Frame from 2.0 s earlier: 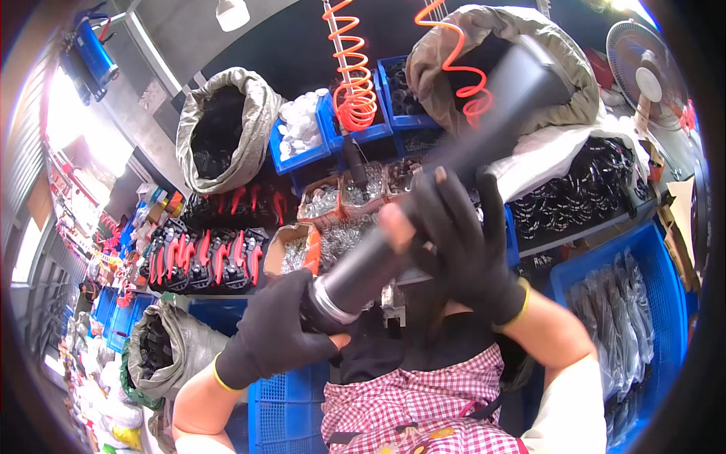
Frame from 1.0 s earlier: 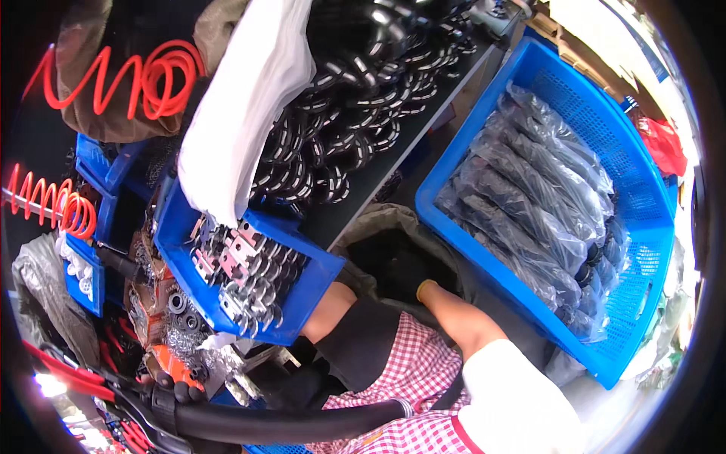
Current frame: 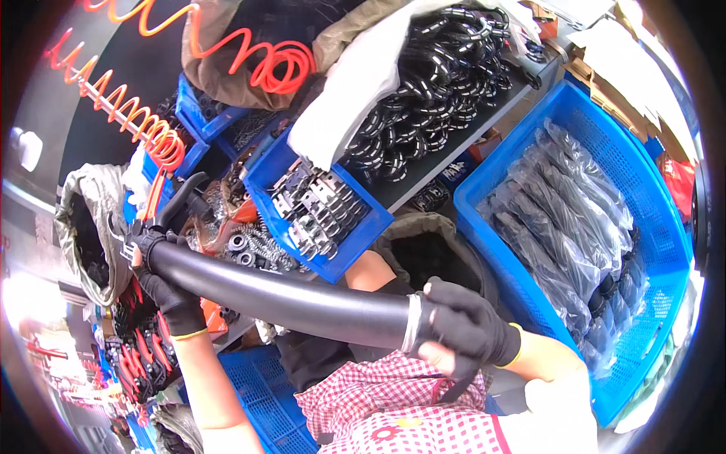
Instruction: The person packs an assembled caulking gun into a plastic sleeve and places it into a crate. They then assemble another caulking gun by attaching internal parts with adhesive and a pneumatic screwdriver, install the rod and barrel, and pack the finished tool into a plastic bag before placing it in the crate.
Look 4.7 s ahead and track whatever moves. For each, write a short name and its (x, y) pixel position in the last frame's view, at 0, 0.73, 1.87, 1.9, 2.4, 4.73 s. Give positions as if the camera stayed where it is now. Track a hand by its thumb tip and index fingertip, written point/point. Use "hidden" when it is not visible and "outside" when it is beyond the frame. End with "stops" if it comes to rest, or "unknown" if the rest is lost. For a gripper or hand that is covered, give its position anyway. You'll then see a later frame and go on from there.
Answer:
assembled black caulking gun: (244, 292) (181, 343) (296, 351) (304, 350) (446, 270) (428, 196)
black barrel end cap: (429, 323) (400, 335) hidden hidden (292, 410) (432, 407)
clear plastic sleeve: (346, 96) (346, 96) (346, 96) (346, 96) (354, 87) (407, 79)
left hand: (132, 249)/(158, 230) (107, 362)/(107, 300) (297, 404)/(285, 338) (298, 396)/(281, 334) (299, 160)/(308, 160) (369, 322)/(388, 276)
right hand: (421, 348)/(426, 328) (406, 311)/(383, 317) (376, 296)/(376, 300) (373, 264)/(387, 284) (371, 350)/(391, 270) (386, 278)/(414, 172)

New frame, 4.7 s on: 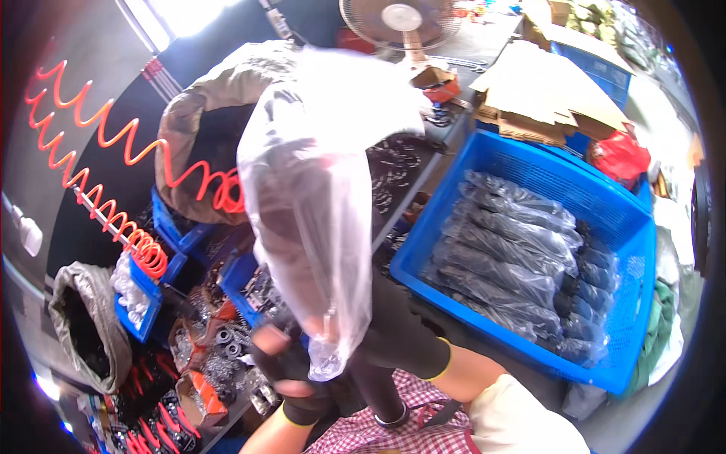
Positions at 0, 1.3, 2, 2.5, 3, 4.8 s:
assembled black caulking gun: (335, 278) (391, 264) (552, 252) (573, 214) (503, 248) (503, 248)
black barrel end cap: (392, 421) hidden (445, 285) (532, 200) (539, 200) hidden
clear plastic sleeve: (315, 204) (393, 236) (560, 244) (577, 219) (512, 260) (512, 260)
left hand: (318, 360)/(332, 334) (392, 397)/(397, 374) (540, 299)/(558, 269) (524, 325)/(516, 318) (483, 345)/(493, 338) (497, 334)/(495, 327)
right hand: (316, 328)/(323, 267) (427, 397)/(392, 364) (569, 256)/(578, 243) (587, 232)/(589, 222) (491, 187)/(499, 182) (474, 207)/(473, 204)

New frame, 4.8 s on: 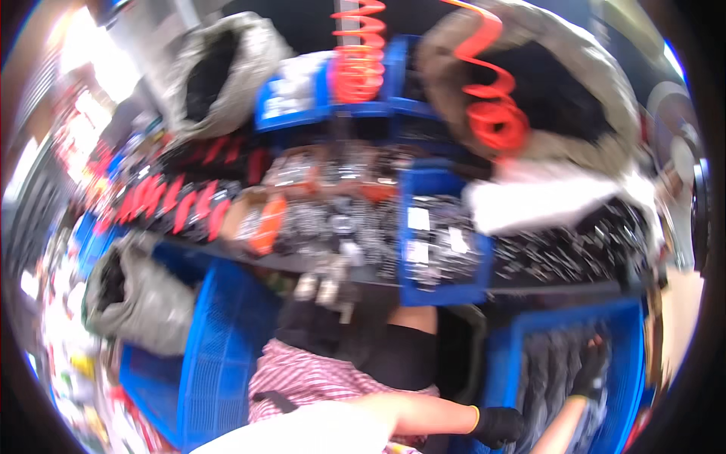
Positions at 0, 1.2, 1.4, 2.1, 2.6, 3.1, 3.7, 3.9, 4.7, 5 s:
red and black caulking gun handle: (221, 210) (252, 203) (278, 217) (284, 279) (305, 271) (307, 272) (302, 248) (307, 266) (391, 306) (402, 311)
small metal coil spring: hidden hidden hidden (387, 207) (285, 237) hidden hidden hidden hidden hidden
silver wire spring: hidden hidden hidden hidden hidden (329, 212) (306, 239) hidden hidden hidden
silver metal release plate: hidden hidden hidden hidden hidden hidden hidden hidden (387, 265) (402, 285)
left hand: (494, 442)/(501, 436) (216, 233)/(231, 218) (235, 247)/(239, 236) (272, 266)/(283, 256) (292, 257)/(308, 252) (293, 251)/(305, 247) (307, 266)/(296, 245) (302, 281)/(299, 253) (384, 275)/(394, 267) (399, 290)/(405, 276)
right hand: (593, 343)/(594, 339) (231, 244)/(256, 214) (254, 251)/(268, 225) (395, 218)/(393, 215) (283, 244)/(290, 232) (334, 210)/(340, 209) (304, 248)/(311, 243) (371, 235)/(375, 214) (395, 303)/(391, 280) (410, 327)/(407, 303)

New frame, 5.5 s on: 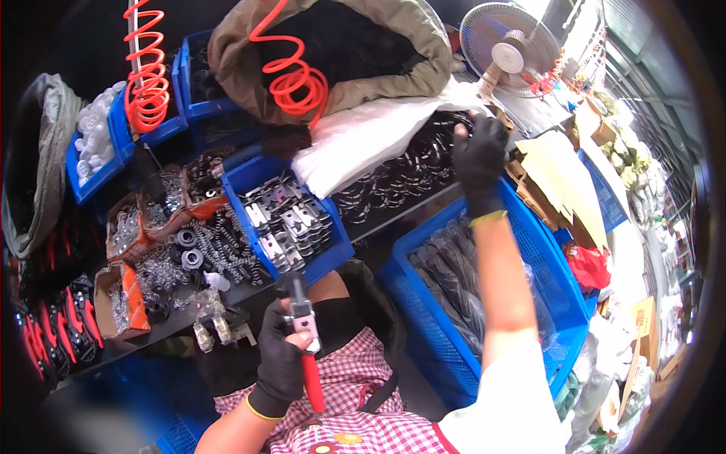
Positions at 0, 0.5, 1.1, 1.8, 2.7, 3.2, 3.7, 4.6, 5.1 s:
red and black caulking gun handle: (303, 329) (263, 350) (215, 255) (96, 219) (111, 199) (84, 221) (96, 215) (65, 319) (251, 371)
silver metal release plate: (306, 329) (279, 363) (217, 232) hidden hidden hidden hidden hidden hidden
hooked metal plunger rod: (476, 123) (497, 135) (329, 297) (170, 302) (173, 286) (164, 322) (188, 332) (166, 370) (235, 343)
left hand: (305, 334)/(296, 302) (281, 391)/(267, 339) (204, 217)/(217, 219) (112, 250)/(96, 217) (125, 237)/(107, 195) (105, 263)/(75, 215) (112, 274)/(64, 219) (110, 363)/(66, 322) (269, 392)/(267, 375)
right hand: (465, 125)/(475, 117) (517, 143)/(515, 133) (456, 352)/(455, 335) (225, 313)/(224, 307) (124, 172)/(115, 161) (92, 208)/(82, 185) (107, 204)/(88, 182) (219, 395)/(203, 379) (270, 367)/(268, 362)

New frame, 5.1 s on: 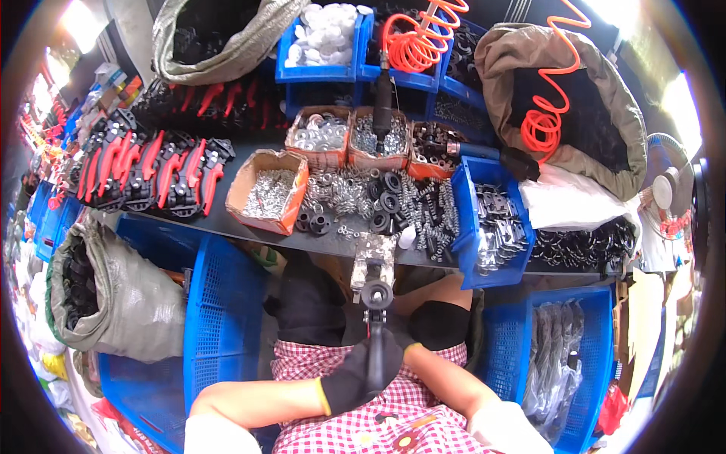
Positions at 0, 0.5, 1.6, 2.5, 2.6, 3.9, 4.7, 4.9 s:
red and black caulking gun handle: (375, 329) (378, 309) (364, 299) stops
hooked metal plunger rod: (375, 297) (376, 280) hidden (376, 282) (376, 282) (376, 282) hidden hidden
small metal bushing: hidden (426, 186) (377, 278) hidden hidden hidden hidden hidden
black barrel base cup: hidden hidden hidden (258, 247) (284, 251) (376, 273) stops
left hand: (379, 356)/(393, 342) (374, 358)/(380, 348) (85, 277)/(85, 274) (214, 258)/(240, 237) (255, 261)/(279, 234) (383, 253)/(377, 232) (380, 249)/(368, 225) (379, 250)/(360, 222)
right hand: (367, 332)/(366, 326) (426, 190)/(426, 191) (380, 291)/(380, 278) (393, 280)/(393, 272) (393, 281)/(394, 271) (408, 222)/(402, 209) (405, 246)/(420, 228) (404, 247)/(418, 228)

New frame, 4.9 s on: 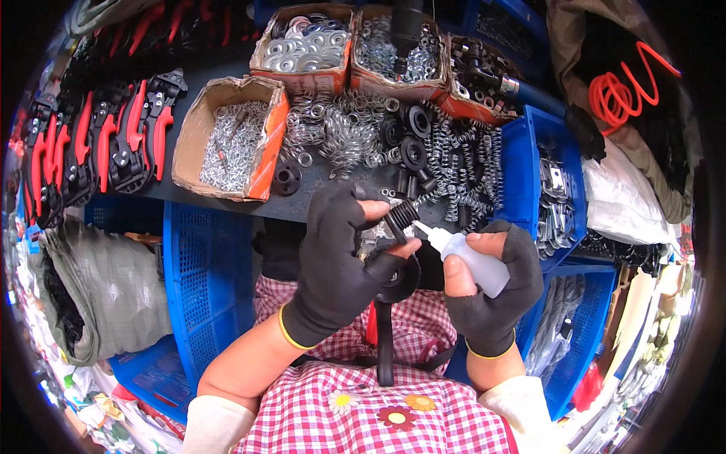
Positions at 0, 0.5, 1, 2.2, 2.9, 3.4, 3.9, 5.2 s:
black threaded plunger disc: (395, 224) (399, 224) (380, 241) (391, 276) stops
small white glue bottle: (470, 260) (481, 260) (467, 226) (441, 211) stops
pneumatic ratchet driver with coiled hose: (540, 98) (540, 98) (540, 98) (553, 214) (467, 312) (462, 314) (466, 298) (542, 99)
left hand: (400, 241)/(375, 207) (357, 196)/(416, 222) (346, 225)/(388, 234) (396, 302)/(395, 257) (399, 300)/(411, 262) (413, 313)/(386, 235) (419, 302)/(378, 230) (394, 301)/(419, 245)
right hand: (445, 259)/(475, 240) (453, 261)/(487, 238) (457, 240)/(483, 212) (521, 259)/(547, 209) (445, 335)/(462, 300) (445, 330)/(455, 296) (450, 325)/(454, 292) (522, 119)/(538, 91)

